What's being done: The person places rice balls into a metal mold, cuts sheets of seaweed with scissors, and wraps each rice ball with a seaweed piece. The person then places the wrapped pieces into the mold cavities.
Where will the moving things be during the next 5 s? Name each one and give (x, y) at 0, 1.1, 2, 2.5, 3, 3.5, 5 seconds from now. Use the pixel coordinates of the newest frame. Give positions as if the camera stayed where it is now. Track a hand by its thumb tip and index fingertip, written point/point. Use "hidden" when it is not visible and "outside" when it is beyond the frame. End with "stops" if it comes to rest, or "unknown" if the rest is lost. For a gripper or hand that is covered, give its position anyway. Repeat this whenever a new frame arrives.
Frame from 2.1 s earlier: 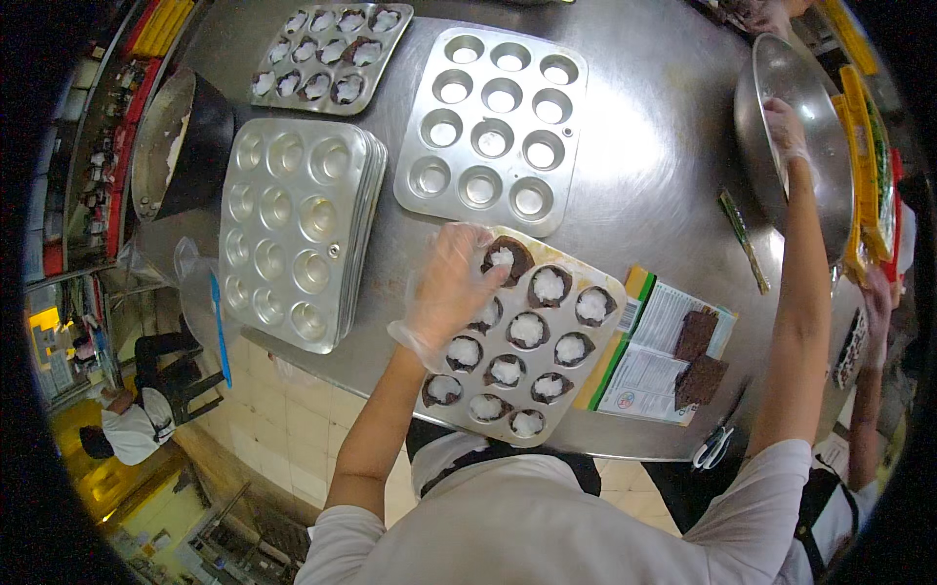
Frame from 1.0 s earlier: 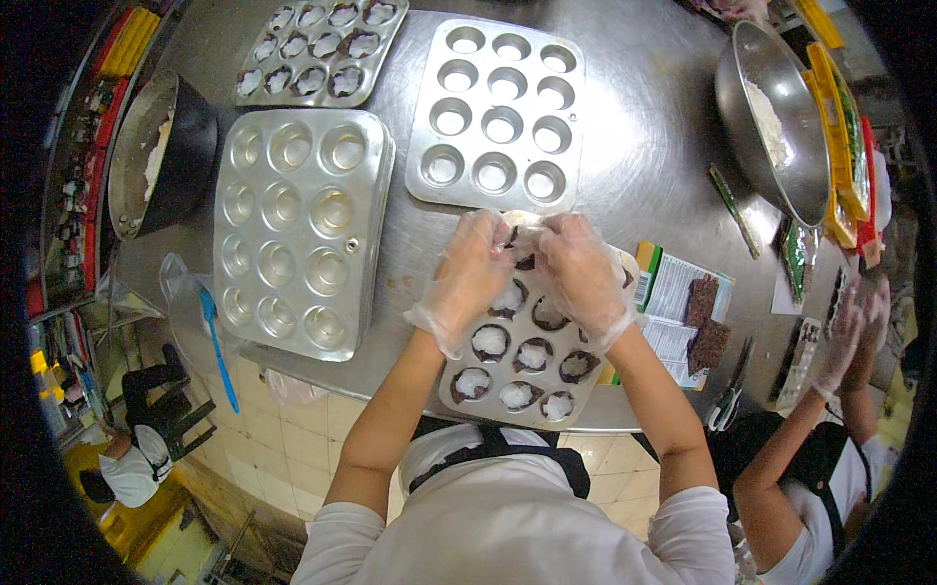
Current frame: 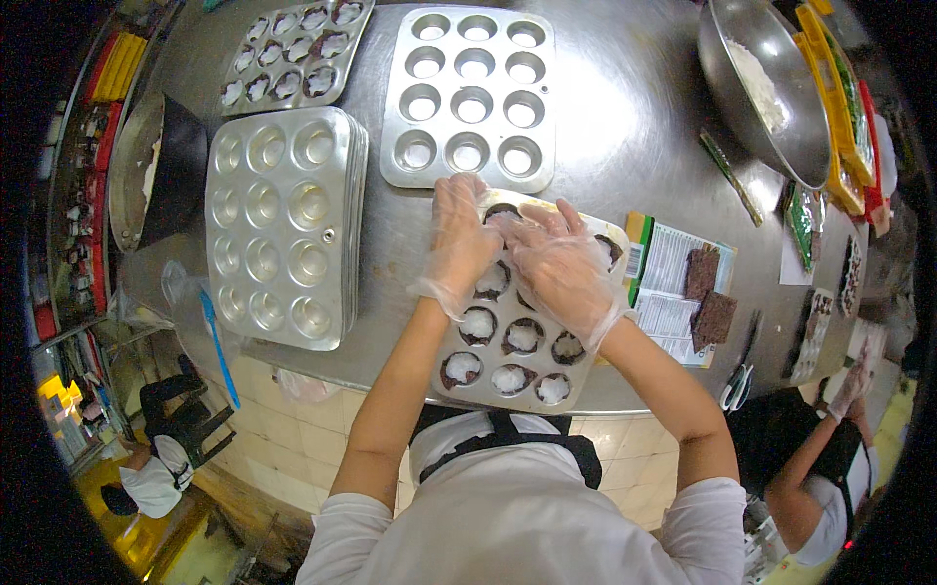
muffin tin filled with seaweed and rice: (527, 304) (527, 304) (529, 306) (528, 308) (528, 306) (583, 266) (282, 45)
empty muffin tin: (471, 94) (471, 94) (471, 94) (471, 94) (471, 94) (471, 94) (495, 108)
left hand: (500, 219)/(478, 186) (499, 226)/(477, 189) (508, 223)/(475, 182) (494, 228)/(471, 186) (453, 251)/(438, 233) (492, 219)/(493, 202) (266, 78)/(248, 56)
right hand: (522, 263)/(514, 247) (572, 233)/(562, 215) (539, 275)/(540, 254) (551, 273)/(546, 255) (627, 309)/(624, 304) (656, 307)/(657, 285) (559, 122)/(578, 111)

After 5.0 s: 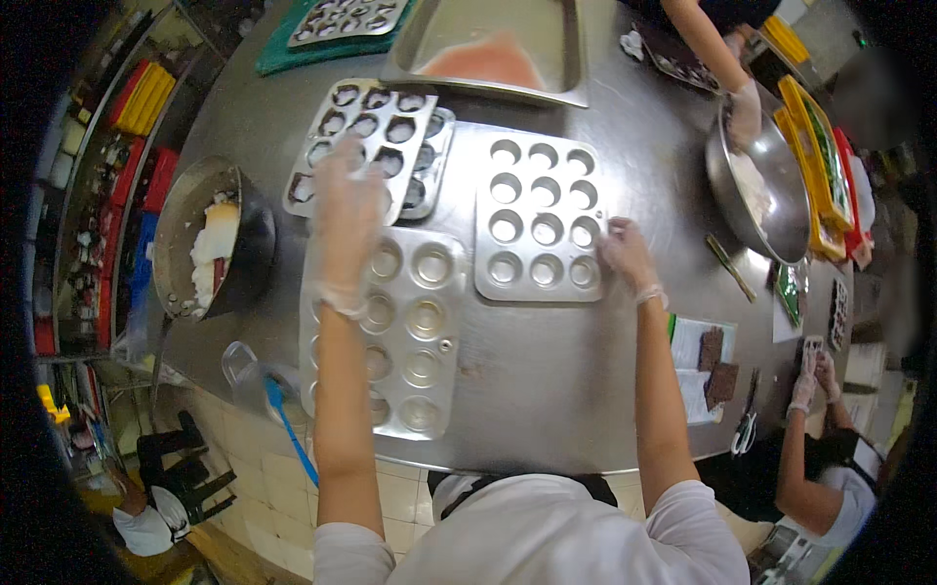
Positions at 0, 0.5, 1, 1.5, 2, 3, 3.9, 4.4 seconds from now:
empty muffin tin: (543, 216) (562, 335) (573, 362) (594, 354) stops
stack of small seaweed squares: (710, 348) (710, 348) (689, 342) (677, 340) (675, 347) (694, 337) (693, 340) (679, 332)
left hand: (369, 179)/(343, 149) (522, 293)/(504, 258) (535, 337)/(518, 309) (578, 328)/(575, 302) (671, 375)/(680, 359) (676, 359)/(692, 321) (682, 357)/(681, 307) (681, 314)/(686, 291)
right hand: (600, 233)/(612, 221) (624, 367)/(625, 356) (701, 336)/(708, 328) (687, 335)/(696, 324) (698, 346)/(697, 341) (775, 303)/(778, 298) (768, 293)/(768, 291) (690, 341)/(692, 326)

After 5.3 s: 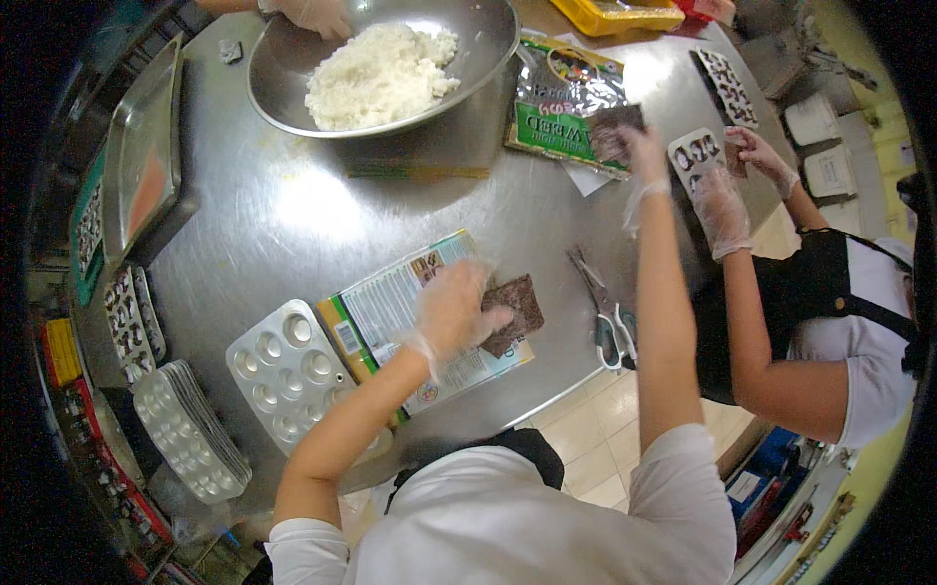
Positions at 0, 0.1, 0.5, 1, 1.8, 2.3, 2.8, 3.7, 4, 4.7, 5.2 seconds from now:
empty seaweed bag with white printed back: (425, 319) (425, 319) (425, 319) (425, 319) (539, 281) (555, 256) stops
stack of small seaweed squares: (615, 132) (621, 134) (630, 136) (520, 273) (660, 215) (582, 253) stops
stack of small seaweed squares: (511, 313) (511, 313) (511, 307) (505, 296) (660, 230) (591, 255) stops
green seaweed package: (567, 102) (567, 102) (567, 102) (567, 102) (567, 102) (567, 102) (582, 102) (417, 301) (376, 290) (419, 292) (418, 294)
scissors with white and gray handles: (605, 314) (605, 314) (605, 314) (605, 314) (605, 314) (605, 314) (605, 314) (612, 320) (636, 347) (508, 458) (495, 434)
left hand: (499, 300)/(487, 256) (494, 330)/(482, 284) (489, 326)/(480, 288) (494, 303)/(487, 277) (603, 235)/(603, 196) (543, 154)/(545, 138) (545, 132)/(551, 130) (351, 338)/(338, 336) (252, 306)/(260, 304) (495, 371)/(493, 349) (471, 368)/(472, 346)
right hand: (613, 131)/(621, 125) (622, 131)/(635, 128) (629, 127)/(635, 125) (539, 292)/(525, 260) (686, 240)/(689, 195) (618, 222)/(621, 193) (638, 133)/(639, 141) (614, 334)/(630, 321) (641, 373)/(647, 369) (494, 476)/(497, 477) (484, 439)/(483, 446)

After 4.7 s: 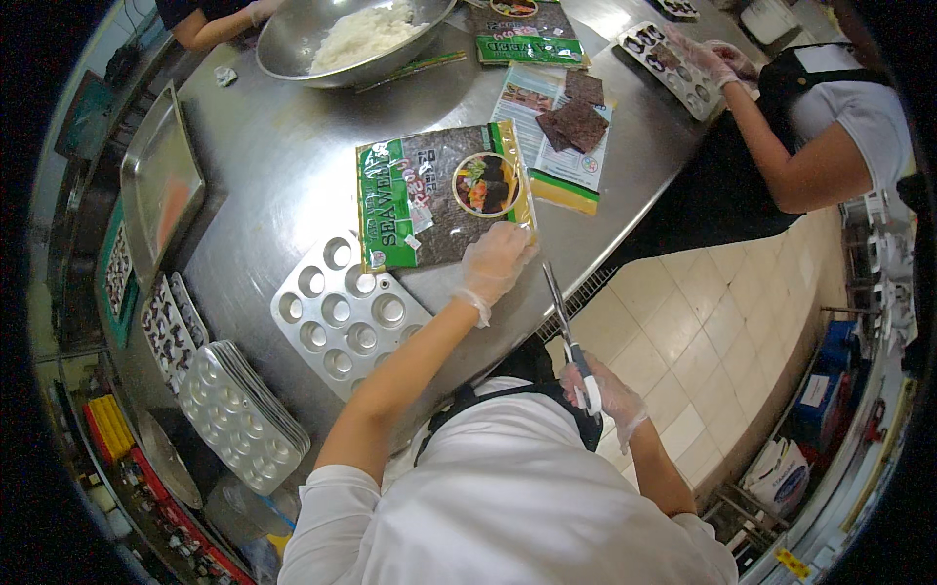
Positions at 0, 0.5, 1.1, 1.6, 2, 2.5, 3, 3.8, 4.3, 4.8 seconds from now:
green seaweed package: (442, 196) (440, 195) (439, 196) (438, 203) (441, 226) (445, 241) (433, 247) (363, 196) stops
scissors with white and gray handles: (571, 344) (548, 316) (544, 291) (541, 273) (547, 271) (542, 248) (520, 223) (517, 206) (518, 226) (518, 226)
thin yellow package strip: hidden hidden hidden hidden hidden hidden (526, 181) (482, 177) (412, 80) (412, 80)
left hand: (533, 258)/(524, 239) (508, 259)/(503, 234) (511, 267)/(513, 236) (521, 259)/(522, 243) (534, 285)/(536, 269) (547, 306)/(545, 288) (531, 312)/(529, 298) (461, 164)/(454, 166) (452, 186)/(421, 154) (438, 190)/(431, 188)
right hand: (563, 367)/(567, 374) (541, 326)/(543, 340) (541, 311)/(540, 319) (543, 287)/(547, 305) (555, 278)/(559, 301) (559, 263)/(553, 288) (533, 236)/(534, 257) (545, 251)/(563, 246) (551, 249)/(560, 230) (448, 177)/(450, 182)

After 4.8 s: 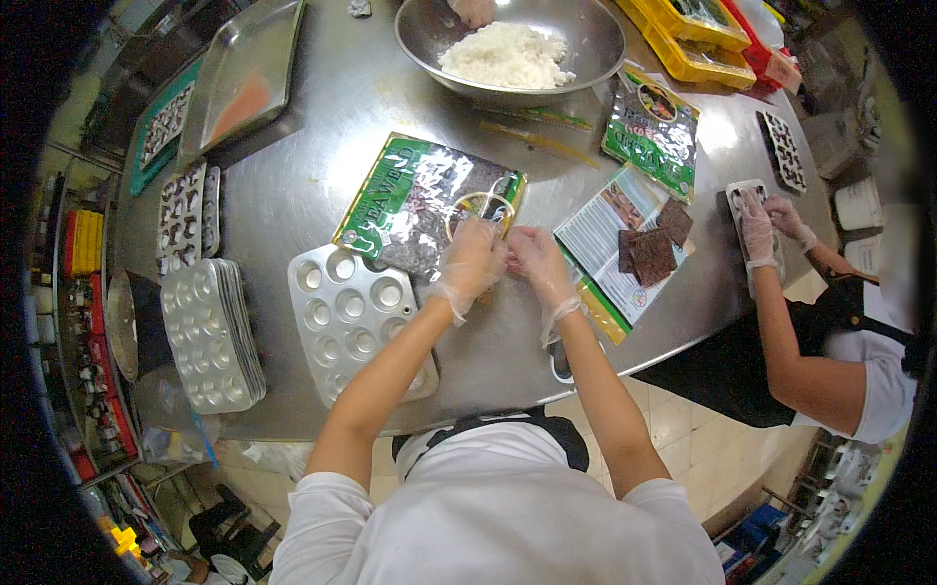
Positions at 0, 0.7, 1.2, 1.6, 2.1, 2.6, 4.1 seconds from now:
green seaweed package: (430, 205) (439, 228) (425, 222) (463, 214) (474, 202) (419, 199) (419, 199)
stack of large seaweed sheets: hidden (509, 230) (497, 223) (502, 216) (698, 280) (585, 241) (530, 229)
small white desiccant packet: hidden hidden hidden hidden (671, 292) (529, 251) hidden
left hand: (499, 244)/(494, 237) (495, 222)/(489, 220) (493, 225)/(490, 224) (382, 170)/(376, 166) (405, 167)/(397, 164) (522, 273)/(520, 224) (467, 236)/(453, 204)
right hand: (515, 238)/(513, 240) (518, 224)/(526, 221) (502, 201)/(504, 204) (547, 199)/(546, 173) (769, 295)/(781, 267) (640, 233)/(643, 207) (566, 270)/(575, 244)

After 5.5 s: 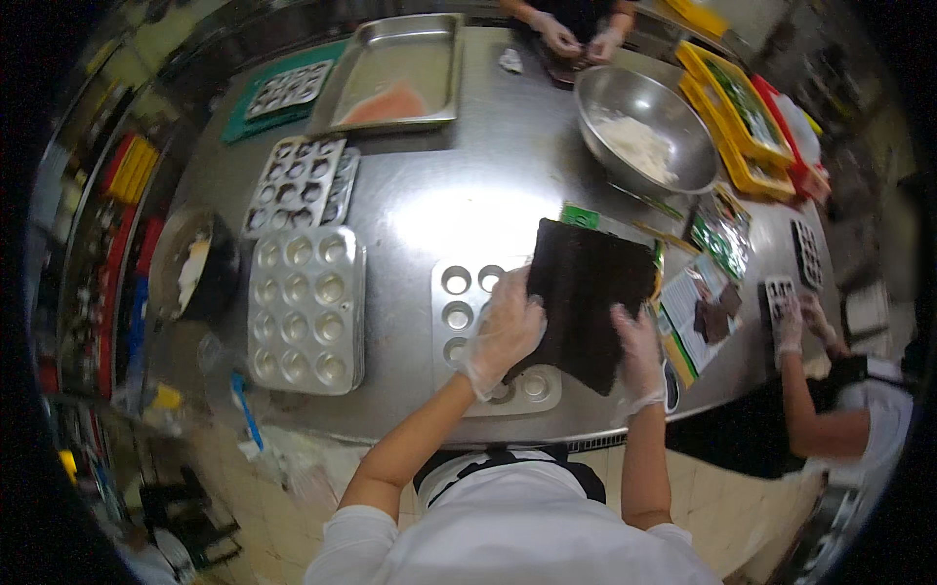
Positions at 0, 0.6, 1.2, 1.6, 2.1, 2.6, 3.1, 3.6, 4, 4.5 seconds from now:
stack of large seaweed sheets: (586, 300) (585, 320) (621, 339) (612, 336) (616, 349) (627, 322) (616, 326) (608, 361) (599, 357) (608, 280)
left hand: (533, 302)/(528, 267) (531, 300)/(537, 287) (604, 333)/(603, 294) (586, 312)/(577, 283) (619, 336)/(610, 314) (568, 290)/(567, 281) (597, 297)/(594, 297) (609, 322)/(600, 326) (589, 333)/(575, 328) (552, 306)/(570, 292)
right hand: (620, 307)/(619, 290) (644, 328)/(641, 311) (629, 342)/(620, 329) (626, 336)/(617, 324) (671, 297)/(671, 270) (670, 285)/(661, 278) (661, 315)/(650, 300) (644, 333)/(631, 313) (630, 321)/(619, 311) (655, 290)/(642, 281)

